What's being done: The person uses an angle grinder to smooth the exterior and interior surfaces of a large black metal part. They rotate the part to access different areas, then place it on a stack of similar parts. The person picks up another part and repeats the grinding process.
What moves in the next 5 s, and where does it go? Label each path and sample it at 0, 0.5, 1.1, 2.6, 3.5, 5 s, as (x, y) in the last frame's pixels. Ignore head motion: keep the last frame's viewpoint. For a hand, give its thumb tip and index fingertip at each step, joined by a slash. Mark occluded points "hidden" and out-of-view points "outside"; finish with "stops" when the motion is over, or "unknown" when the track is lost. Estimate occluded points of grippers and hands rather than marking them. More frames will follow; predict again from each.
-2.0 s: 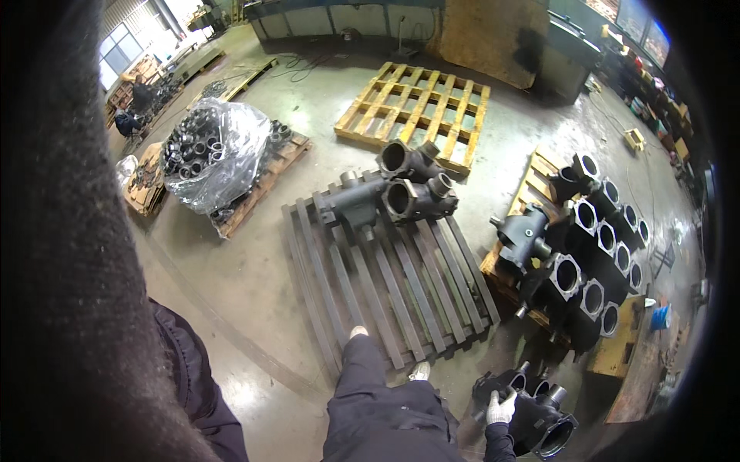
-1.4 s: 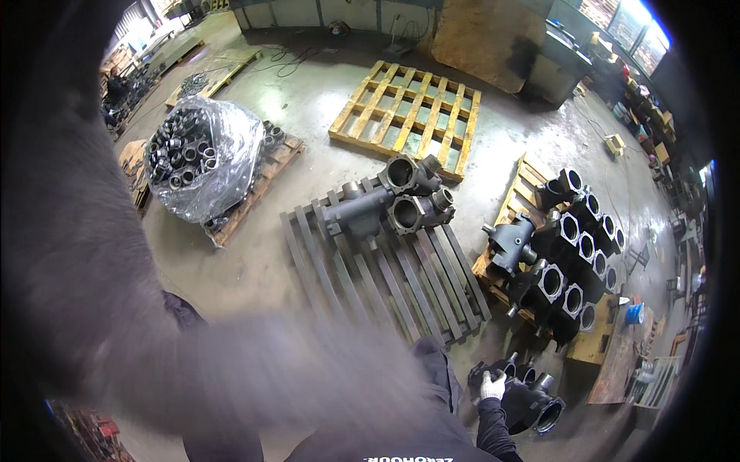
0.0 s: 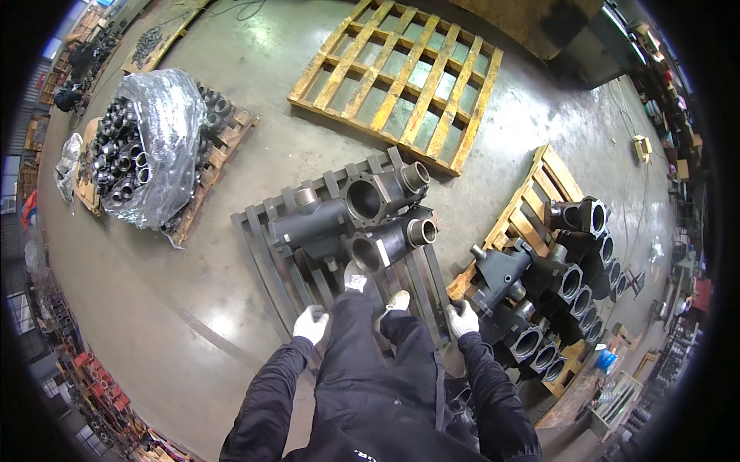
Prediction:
large black flanged metal casting: (391, 243) (391, 243) (390, 247) (408, 288) (414, 411) outside
left hand: (326, 315)/(320, 310) (334, 265)/(335, 268) (336, 252)/(342, 259) (357, 294)/(369, 292) (401, 370)/(406, 372) outside
right hand: (448, 307)/(454, 303) (435, 246)/(442, 250) (416, 231)/(436, 228) (455, 289)/(463, 284) (433, 420)/(430, 414) outside

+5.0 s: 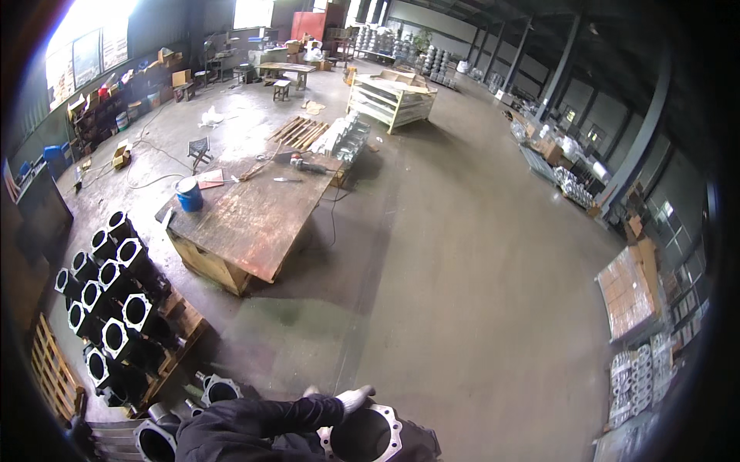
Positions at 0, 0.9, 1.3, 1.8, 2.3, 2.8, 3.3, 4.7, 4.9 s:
large black flanged metal casting: (372, 437) (251, 219) (254, 211) (251, 190) (253, 191) (247, 190) stops
brown air blow gun with long nozzle and hose: (250, 173) (250, 173) (250, 173) (246, 179) (278, 151) (330, 166) (309, 166) (317, 145) (317, 136)
left hand: (372, 388)/(375, 401) (213, 211)/(222, 214) (220, 189)/(225, 201) (224, 187)/(223, 195) (221, 182)/(215, 202) (298, 219)/(286, 229) (461, 291)/(467, 293) (391, 274)/(395, 284) (390, 282)/(393, 290)
right hand: (418, 424)/(418, 424) (268, 204)/(272, 209) (269, 198)/(269, 204) (252, 186)/(247, 180) (283, 153)/(274, 149) (329, 171)/(325, 169) (308, 172)/(306, 173) (316, 150)/(316, 151) (314, 141)/(310, 140)

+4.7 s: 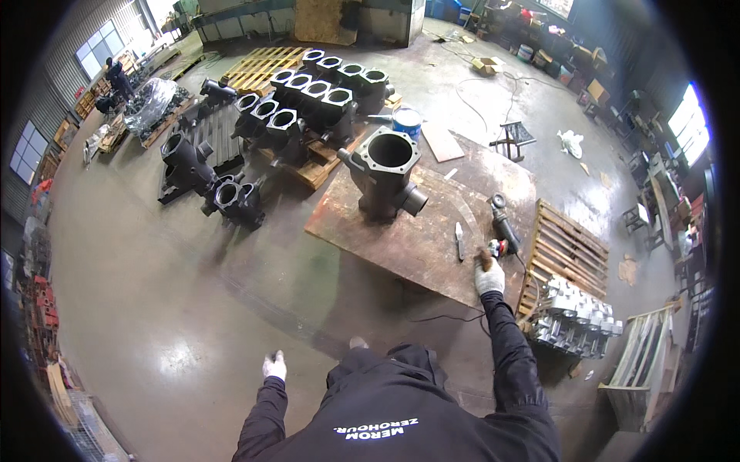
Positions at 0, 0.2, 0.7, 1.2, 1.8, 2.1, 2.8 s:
brown air blow gun with long nozzle and hose: (483, 259) (483, 247) (430, 151) (453, 147) (434, 229) (461, 265) (498, 251)
left hand: (279, 350)/(275, 353) (280, 349)/(277, 353) (308, 367)/(307, 371) (324, 407)/(327, 412) (296, 374)/(297, 378) (307, 366)/(305, 370) (349, 179)/(334, 172)
right hand: (475, 258)/(481, 262) (472, 245)/(481, 241) (431, 160)/(433, 152) (441, 151)/(442, 137) (433, 238)/(445, 230) (459, 269)/(469, 262) (487, 253)/(492, 250)

